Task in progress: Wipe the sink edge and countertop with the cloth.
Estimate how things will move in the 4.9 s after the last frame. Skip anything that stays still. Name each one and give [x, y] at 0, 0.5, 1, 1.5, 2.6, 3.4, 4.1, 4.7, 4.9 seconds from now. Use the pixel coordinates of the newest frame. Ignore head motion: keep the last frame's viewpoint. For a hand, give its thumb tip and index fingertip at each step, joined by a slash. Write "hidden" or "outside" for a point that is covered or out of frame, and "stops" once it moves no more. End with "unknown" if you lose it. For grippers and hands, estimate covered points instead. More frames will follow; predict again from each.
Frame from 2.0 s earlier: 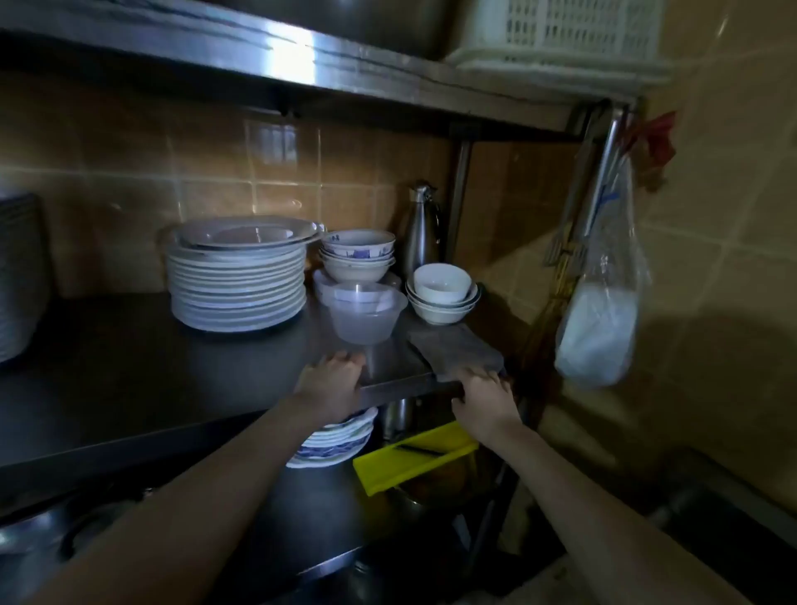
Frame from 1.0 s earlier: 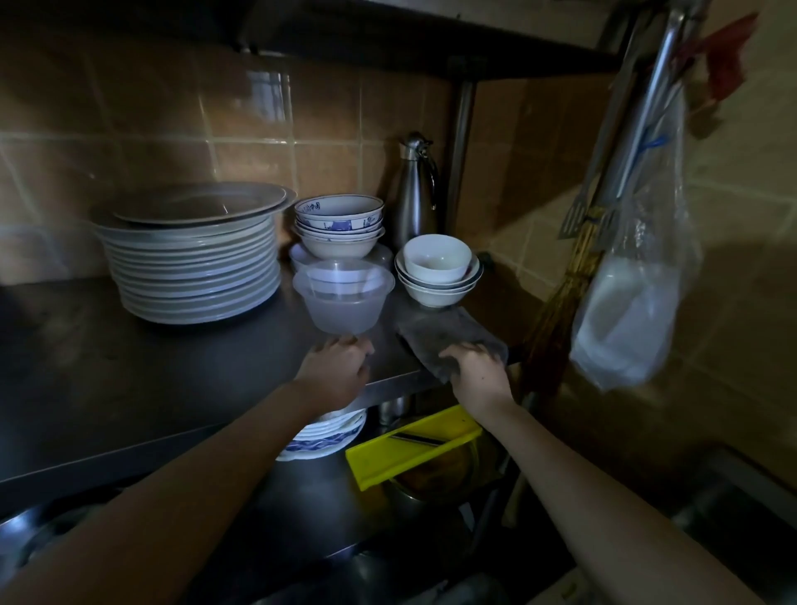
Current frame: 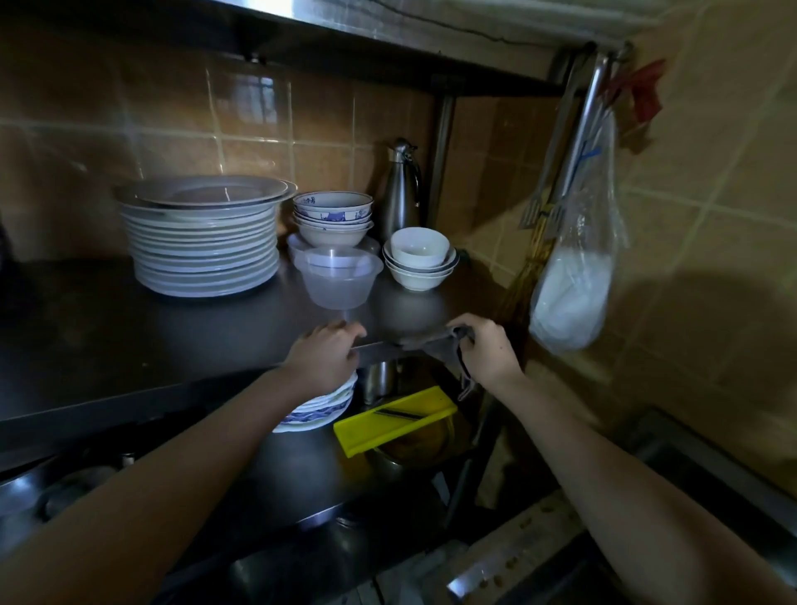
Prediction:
grey cleaning cloth: [446, 351] [468, 551] outside outside outside outside outside [506, 565] [529, 545]
left hand: [355, 349]/[362, 333] [373, 474]/[382, 444] [358, 516]/[369, 495] [377, 542]/[382, 523] [379, 601]/[385, 575] outside/[378, 600] outside/[407, 586] outside/[441, 574] outside/[441, 571]
right hand: [469, 336]/[447, 330] [481, 497]/[466, 500] [482, 566]/[466, 557] [507, 580]/[507, 568] outside/[464, 567] outside outside/[456, 600] [514, 602]/[508, 572] [550, 550]/[538, 518]

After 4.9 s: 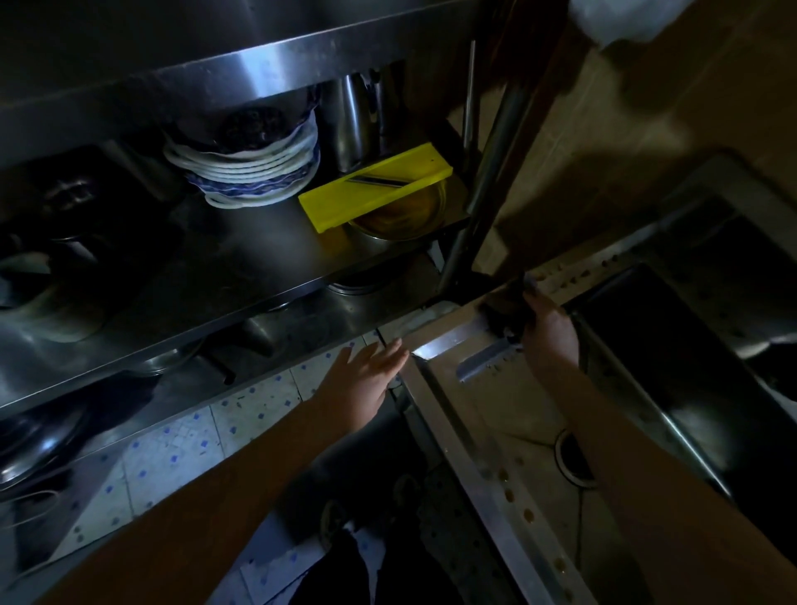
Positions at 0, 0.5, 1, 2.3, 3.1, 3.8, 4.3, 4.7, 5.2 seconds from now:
grey cleaning cloth: [508, 312] [460, 337] [521, 301] [587, 265] [616, 248] [650, 256] [663, 270] [650, 262] [726, 327]
left hand: [383, 376]/[406, 339] [412, 360]/[415, 329] [424, 356]/[431, 323] [500, 308]/[521, 281] [549, 282]/[571, 254] [572, 276]/[595, 257] [571, 282]/[592, 257] [568, 279]/[588, 261] [568, 284]/[598, 260]
right hand: [529, 317]/[523, 287] [469, 362]/[464, 327] [538, 317]/[530, 286] [604, 274]/[593, 240] [626, 262]/[617, 224] [662, 275]/[661, 250] [678, 282]/[680, 262] [664, 275]/[659, 259] [730, 346]/[735, 326]

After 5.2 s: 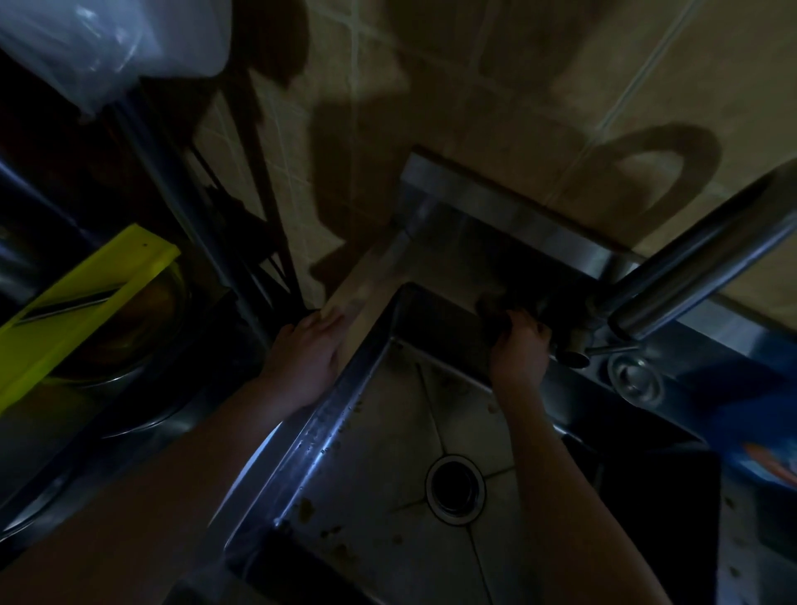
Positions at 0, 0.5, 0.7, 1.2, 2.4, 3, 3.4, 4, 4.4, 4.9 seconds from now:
grey cleaning cloth: [501, 316] [444, 284] [432, 280] [497, 309] [378, 274] [390, 275] [456, 293] [393, 274] [349, 323] [257, 455]
left hand: [331, 353]/[352, 311] [324, 359]/[350, 317] [318, 364]/[347, 330] [329, 360]/[350, 321] [336, 351]/[352, 306] [330, 354]/[350, 311] [327, 362]/[354, 317] [331, 352]/[342, 309] [279, 406]/[286, 363] [193, 516]/[197, 464]
right hand: [510, 334]/[507, 310] [450, 299]/[447, 283] [443, 294]/[434, 276] [503, 330]/[505, 306] [387, 279]/[373, 261] [399, 294]/[389, 262] [461, 313]/[458, 281] [397, 285]/[391, 270] [356, 340]/[338, 313] [279, 476]/[249, 444]

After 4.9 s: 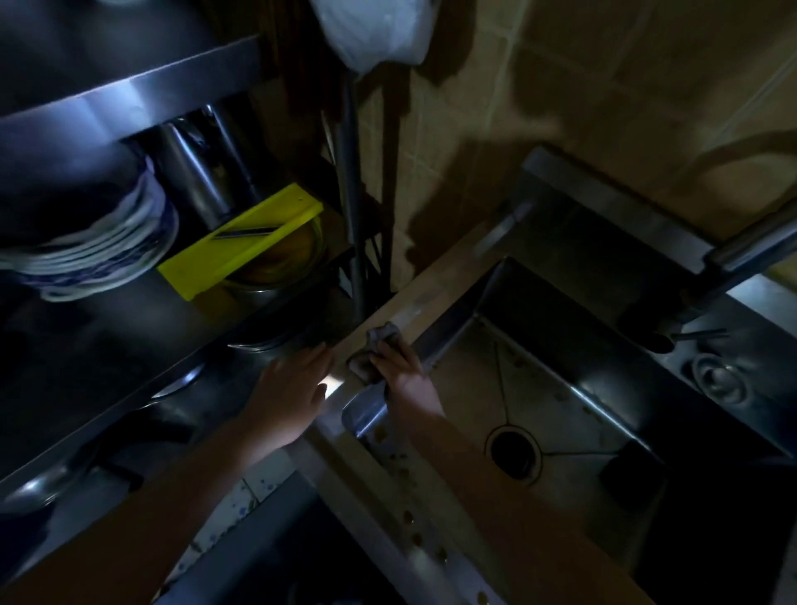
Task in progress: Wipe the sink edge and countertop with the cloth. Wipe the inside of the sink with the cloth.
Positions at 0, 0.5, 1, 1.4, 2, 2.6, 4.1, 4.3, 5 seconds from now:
grey cleaning cloth: [376, 351] [314, 421] [305, 413] [293, 423] [357, 454] [365, 465] outside outside outside
left hand: [325, 382]/[330, 349] [273, 413]/[295, 376] [260, 397]/[278, 359] [265, 388]/[278, 349] [295, 402]/[321, 372] [299, 394]/[322, 370] [402, 536]/[418, 500] [424, 571]/[439, 530] outside/[496, 584]
right hand: [389, 370]/[371, 341] [348, 419]/[354, 392] [318, 436]/[304, 415] [286, 431]/[290, 413] [351, 478]/[360, 456] [346, 501]/[358, 476] outside outside outside

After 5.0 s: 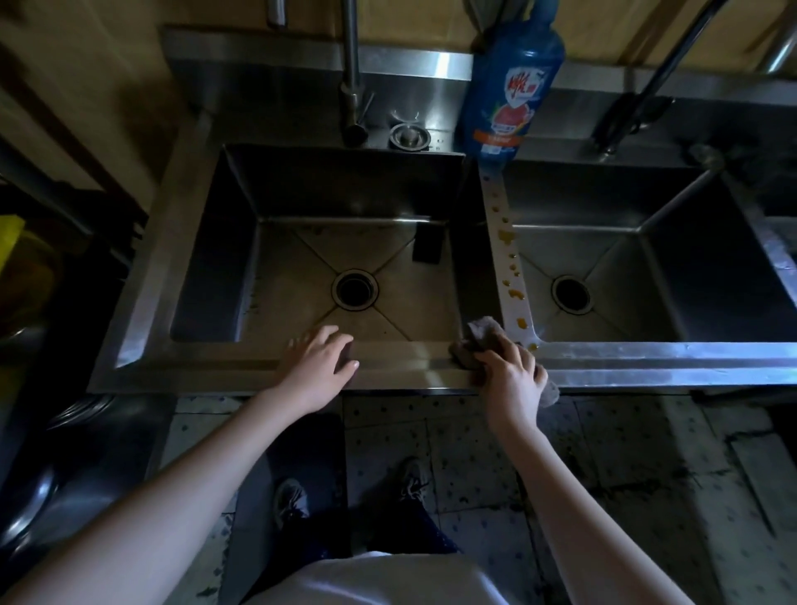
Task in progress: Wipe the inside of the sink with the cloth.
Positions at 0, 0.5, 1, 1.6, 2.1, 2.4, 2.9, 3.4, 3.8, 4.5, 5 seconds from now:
grey cleaning cloth: [483, 347] [471, 348] [519, 352] [504, 330] [498, 282] [501, 292] [497, 240] [498, 238] [487, 213] [484, 208] [473, 190]
left hand: [357, 359]/[351, 336] [395, 363]/[384, 338] [412, 366]/[403, 343] [420, 358]/[406, 335] [470, 345]/[445, 326] [477, 337]/[453, 320] [471, 327]/[448, 309] [482, 307]/[459, 291] [507, 293]/[476, 267] [514, 264]/[490, 242] [509, 260]/[489, 246]
right hand: [486, 375]/[477, 355] [489, 377]/[470, 359] [528, 371]/[513, 361] [518, 345]/[503, 342] [511, 293]/[493, 287] [528, 305]/[507, 306] [515, 246]/[497, 245] [516, 248]/[500, 249] [506, 219]/[490, 219] [507, 215]/[487, 215] [496, 192]/[475, 193]

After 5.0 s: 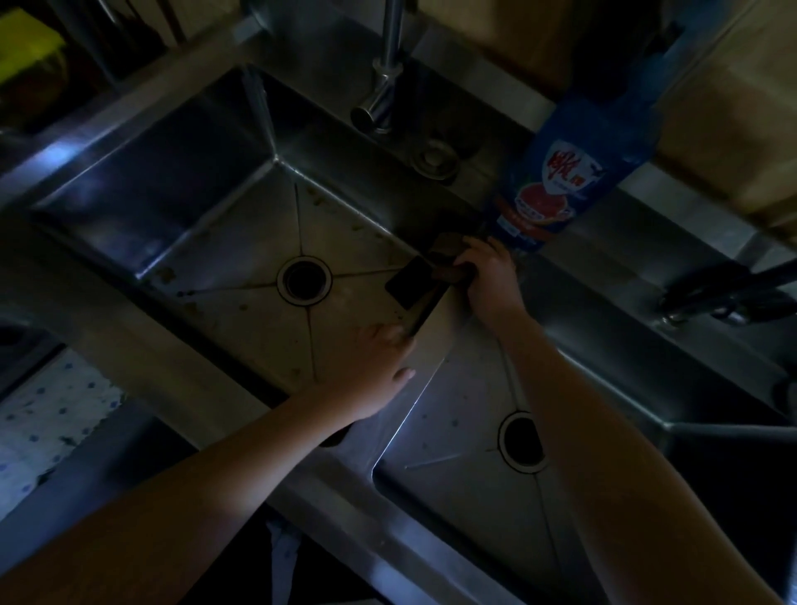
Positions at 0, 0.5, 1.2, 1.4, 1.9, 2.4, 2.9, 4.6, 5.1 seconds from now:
grey cleaning cloth: [452, 258] [455, 267] [434, 301] [412, 337] [366, 393] [320, 401] [264, 354] [249, 367] [298, 397]
left hand: [415, 365]/[413, 332] [413, 360]/[416, 328] [356, 382]/[362, 346] [325, 389]/[332, 362] [268, 397]/[276, 376] [205, 370]/[218, 347] [120, 342]/[140, 320] [119, 283]/[133, 265] [110, 268]/[126, 249]
right hand: [476, 278]/[453, 264] [481, 291]/[460, 275] [447, 327]/[433, 311] [422, 364]/[408, 348] [380, 427]/[363, 400] [342, 430]/[322, 392] [284, 392]/[271, 351] [246, 360]/[239, 365] [286, 385]/[288, 399]

